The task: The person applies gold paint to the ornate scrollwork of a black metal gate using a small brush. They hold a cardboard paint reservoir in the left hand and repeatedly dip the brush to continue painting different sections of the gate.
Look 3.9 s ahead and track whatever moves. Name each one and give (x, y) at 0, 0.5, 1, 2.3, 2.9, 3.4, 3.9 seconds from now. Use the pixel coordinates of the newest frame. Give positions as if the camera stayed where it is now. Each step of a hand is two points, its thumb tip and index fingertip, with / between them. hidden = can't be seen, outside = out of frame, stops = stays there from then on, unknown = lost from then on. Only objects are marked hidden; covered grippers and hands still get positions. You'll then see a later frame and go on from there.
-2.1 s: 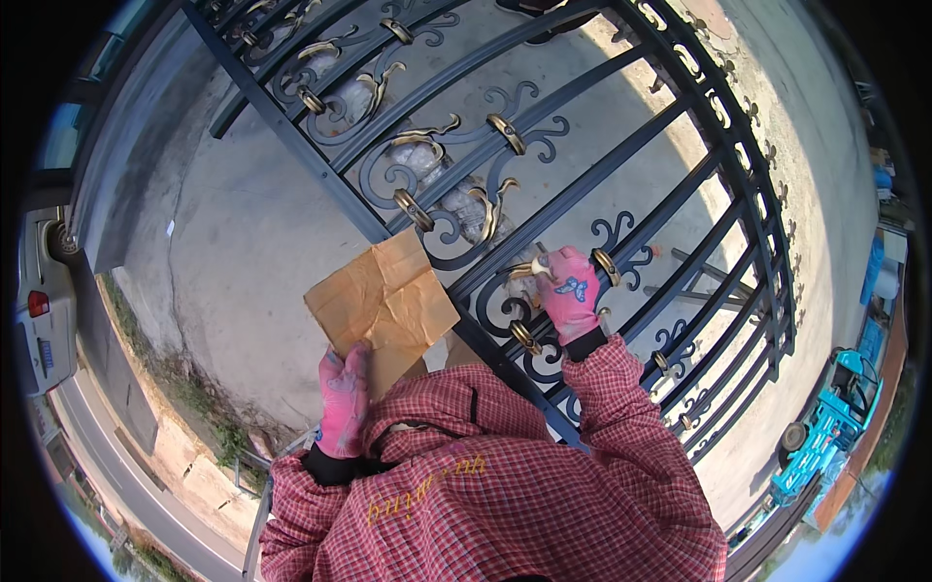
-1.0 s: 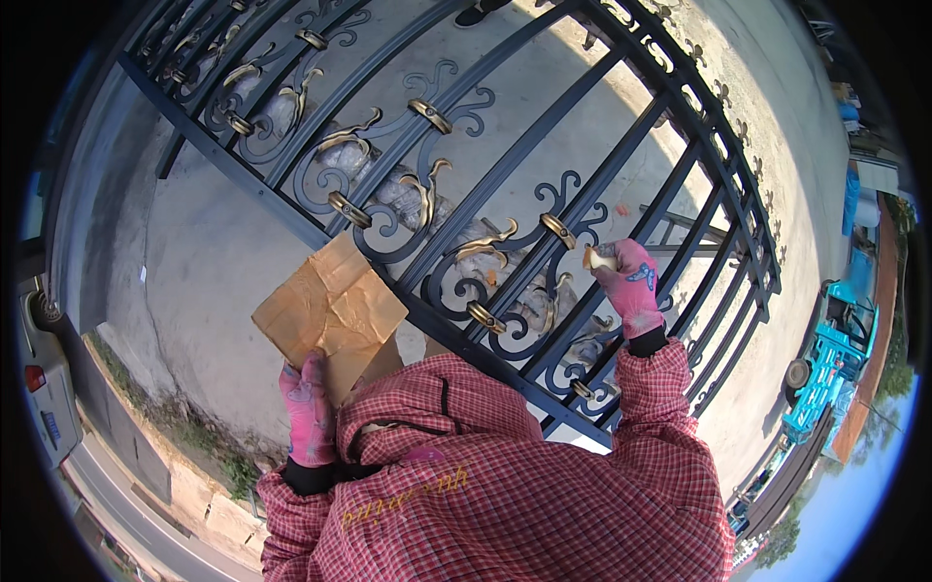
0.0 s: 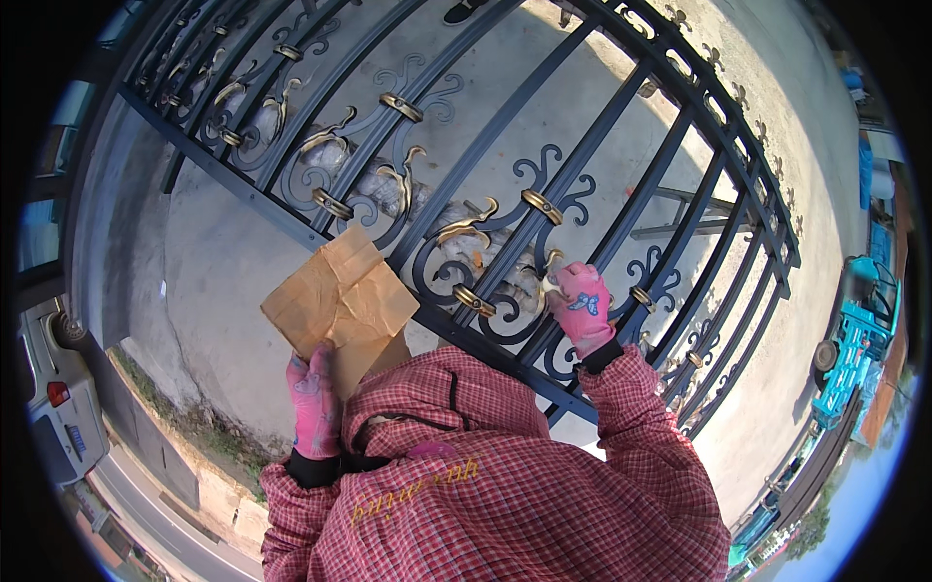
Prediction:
gold-painted cardboard palette: (341, 304) (335, 311) (319, 318) (130, 319) (83, 234) (80, 154) (93, 91)
small pale yellow sponge: (552, 287) (531, 281) (559, 278) (139, 218) hidden hidden hidden
left hand: (320, 348)/(330, 339) (317, 352)/(324, 343) (304, 359)/(312, 349) (125, 347)/(139, 334) (72, 259)/(88, 247) (69, 173)/(80, 166) (80, 103)/(91, 101)
right hand: (551, 293)/(553, 279) (531, 292)/(533, 282) (562, 290)/(560, 274) (136, 222)/(145, 206) (105, 206)/(96, 213) (93, 162)/(101, 157) (108, 93)/(110, 97)

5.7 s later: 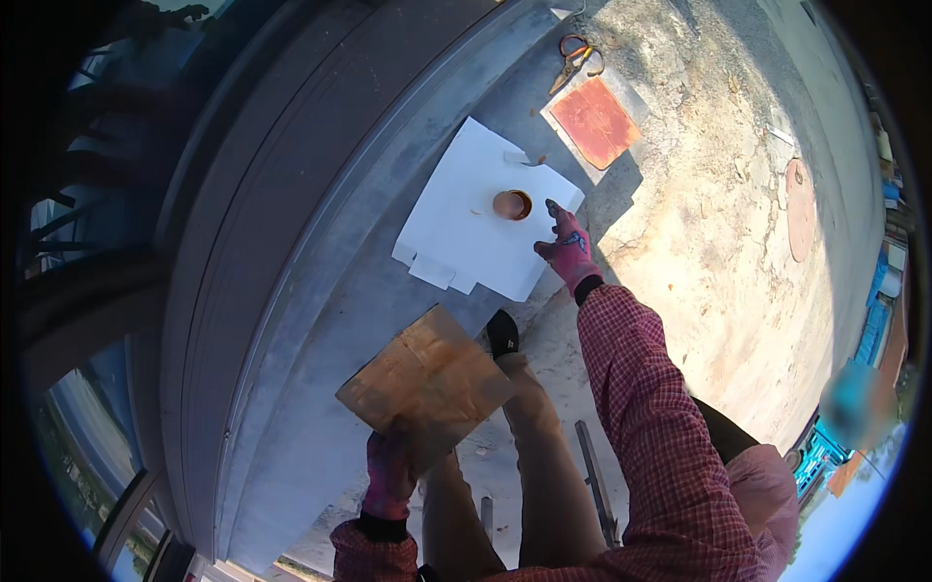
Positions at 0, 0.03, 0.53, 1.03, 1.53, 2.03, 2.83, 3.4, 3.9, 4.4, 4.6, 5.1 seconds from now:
gold-painted cardboard palette: (425, 386) (431, 375) (449, 321) (444, 306) (505, 281) (521, 275) (508, 271) (472, 279) (454, 283) (454, 301) (451, 330) (388, 525)
cup of gold paint: (511, 205) (511, 205) (512, 203) (537, 225) (559, 246) (543, 262) (544, 255) (533, 242) (525, 210) stops
left hand: (413, 434)/(412, 415) (421, 428)/(418, 408) (436, 365)/(439, 354) (433, 350)/(432, 339) (484, 305)/(489, 296) (501, 305)/(503, 296) (489, 297)/(493, 290) (446, 310)/(448, 299) (430, 310)/(434, 305) (427, 347)/(429, 330) (418, 385)/(423, 368) (395, 557)/(400, 529)
right hand: (537, 249)/(548, 206) (536, 243)/(544, 199) (511, 226)/(512, 190) (535, 246)/(547, 206) (570, 273)/(587, 228) (571, 285)/(580, 243) (577, 277)/(580, 236) (559, 264)/(558, 224) (526, 231)/(539, 200) (542, 265)/(560, 234) (530, 344)/(521, 319) (480, 477)/(448, 466)

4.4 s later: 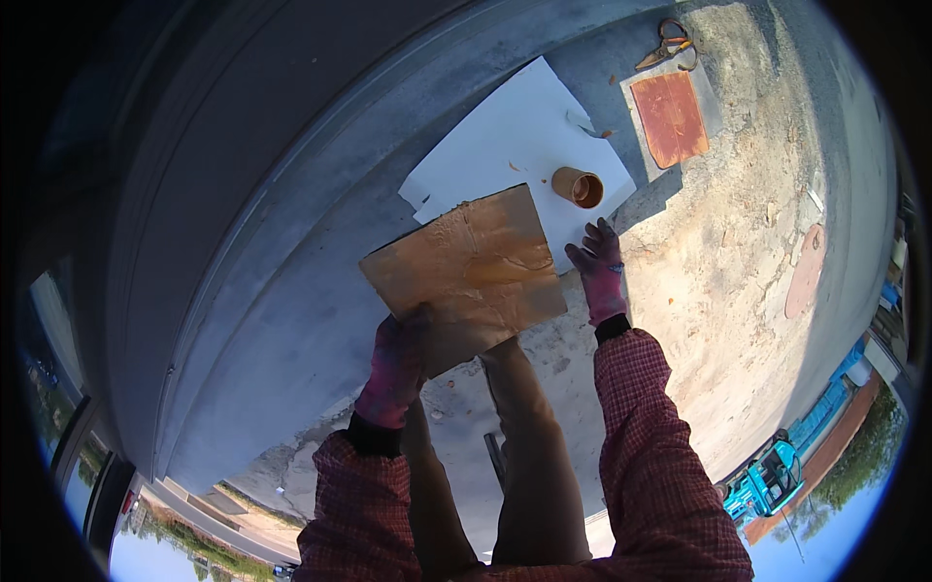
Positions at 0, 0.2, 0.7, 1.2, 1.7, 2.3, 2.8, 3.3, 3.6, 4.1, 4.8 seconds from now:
gold-painted cardboard palette: (466, 276) (458, 318) (349, 549) outside outside outside outside outside outside outside outside
left hand: (421, 327)/(426, 305) (401, 375)/(411, 353) (350, 568)/(358, 541) outside outside outside outside outside outside outside outside
right hand: (568, 251)/(596, 222) (537, 344)/(536, 314) (452, 490)/(418, 473) (328, 559)/(300, 546) outside outside outside outside outside outside outside

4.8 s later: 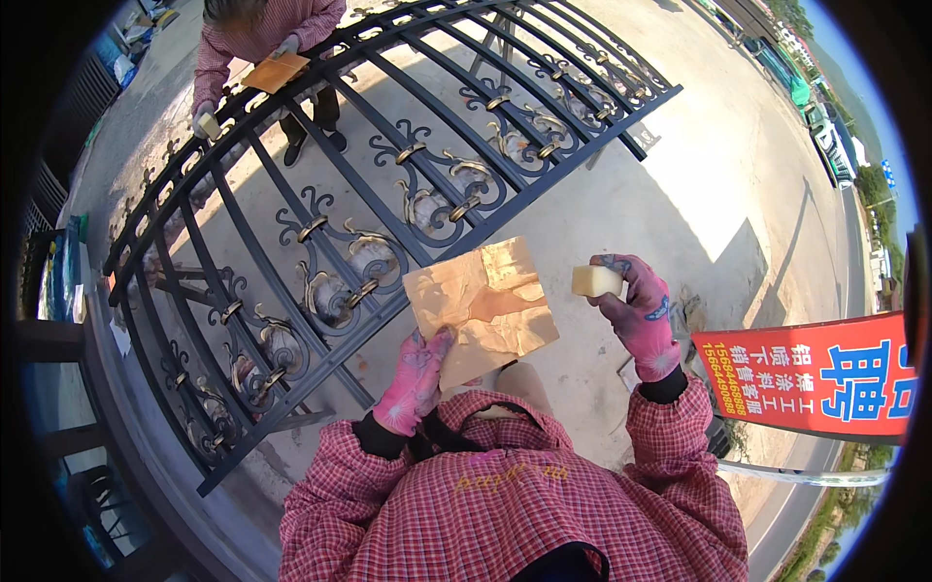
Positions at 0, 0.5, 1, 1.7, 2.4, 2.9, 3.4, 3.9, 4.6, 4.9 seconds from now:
gold-painted cardboard palette: (481, 308) (529, 240) (519, 197) (501, 236) (547, 261) (577, 263) (579, 253) (577, 248) (568, 250) (561, 245)
small pale yellow sponge: (596, 281) (586, 205) (558, 172) (544, 146) (527, 161) (531, 157) (543, 151) (547, 142) (539, 148) (521, 128)
left hand: (447, 331)/(458, 319) (508, 266)/(502, 254) (502, 218)/(496, 212) (512, 260)/(500, 265) (575, 281)/(559, 285) (609, 279)/(592, 285) (609, 269)/(592, 274) (607, 263)/(591, 269) (597, 267)/(580, 272) (587, 265)/(571, 269)
right hand: (598, 297)/(598, 266) (597, 212)/(585, 186) (572, 173)/(556, 150) (551, 144)/(537, 142) (533, 154)/(525, 161) (537, 151)/(529, 159) (546, 144)/(541, 150) (554, 136)/(547, 137) (547, 145)/(536, 145) (532, 128)/(512, 123)

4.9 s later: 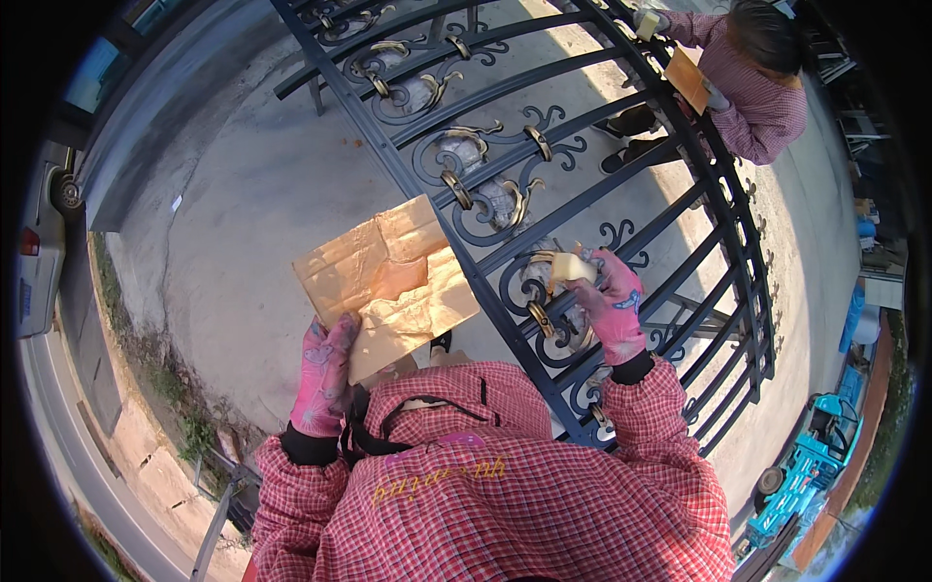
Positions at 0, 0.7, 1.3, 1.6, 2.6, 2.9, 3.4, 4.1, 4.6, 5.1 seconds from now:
gold-painted cardboard palette: (386, 285) (386, 241) (336, 239) (317, 255) (309, 246) (312, 246) (316, 249) (323, 250) (327, 248) (355, 241)
small pale yellow sponge: (572, 269) (435, 227) (486, 170) (463, 179) (472, 167) (478, 185) (483, 215) (483, 194) (476, 197) (404, 197)
left hand: (348, 311)/(356, 298) (349, 264)/(360, 254) (303, 266)/(313, 254) (288, 286)/(296, 272) (279, 281)/(287, 266) (285, 280)/(290, 266) (289, 284)/(294, 271) (294, 284)/(301, 272) (298, 280)/(306, 268) (324, 270)/(336, 260)
right hand: (574, 285)/(580, 256) (454, 242)/(442, 205) (494, 179)/(485, 156) (472, 179)/(460, 164) (483, 180)/(473, 159) (487, 198)/(475, 178) (493, 214)/(480, 200) (497, 206)/(488, 188) (491, 203)/(480, 183) (418, 211)/(406, 181)

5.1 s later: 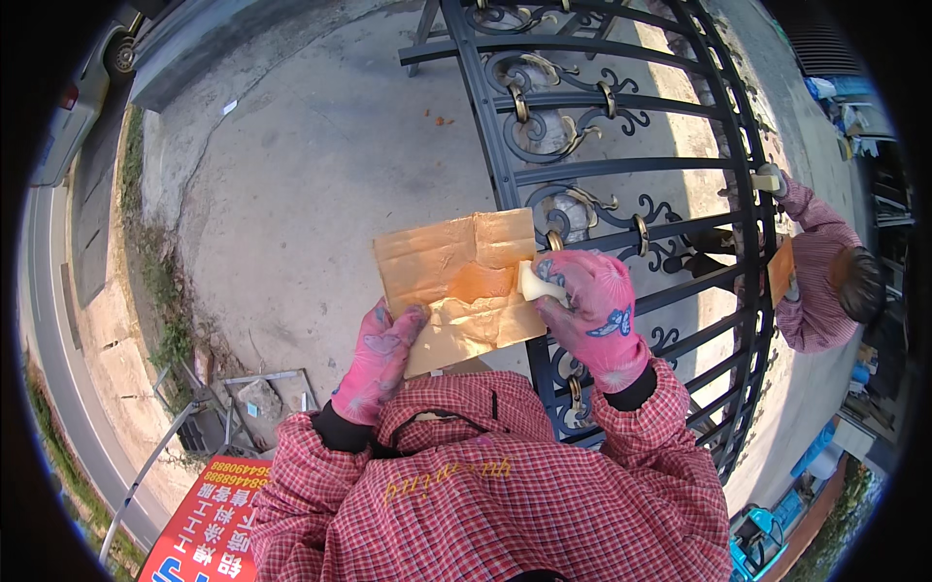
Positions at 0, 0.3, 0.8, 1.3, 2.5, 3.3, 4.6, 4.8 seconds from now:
gold-painted cardboard palette: (459, 287) (450, 283) (423, 278) (424, 274) (465, 257) (487, 188) stops
small pale yellow sponge: (539, 282) (583, 272) (572, 268) (567, 264) (591, 251) (674, 237) (639, 218) (651, 215)
left hand: (419, 308)/(428, 294) (410, 304)/(418, 288) (385, 303)/(391, 285) (385, 301)/(391, 283) (423, 271)/(429, 257) (440, 189)/(450, 182) (437, 199)/(437, 198) (443, 196)/(442, 196)
right hand: (545, 301)/(550, 271) (589, 293)/(591, 260) (582, 279)/(581, 259) (578, 270)/(573, 248) (589, 268)/(603, 238) (674, 256)/(682, 229) (647, 225)/(640, 205) (653, 227)/(654, 207)

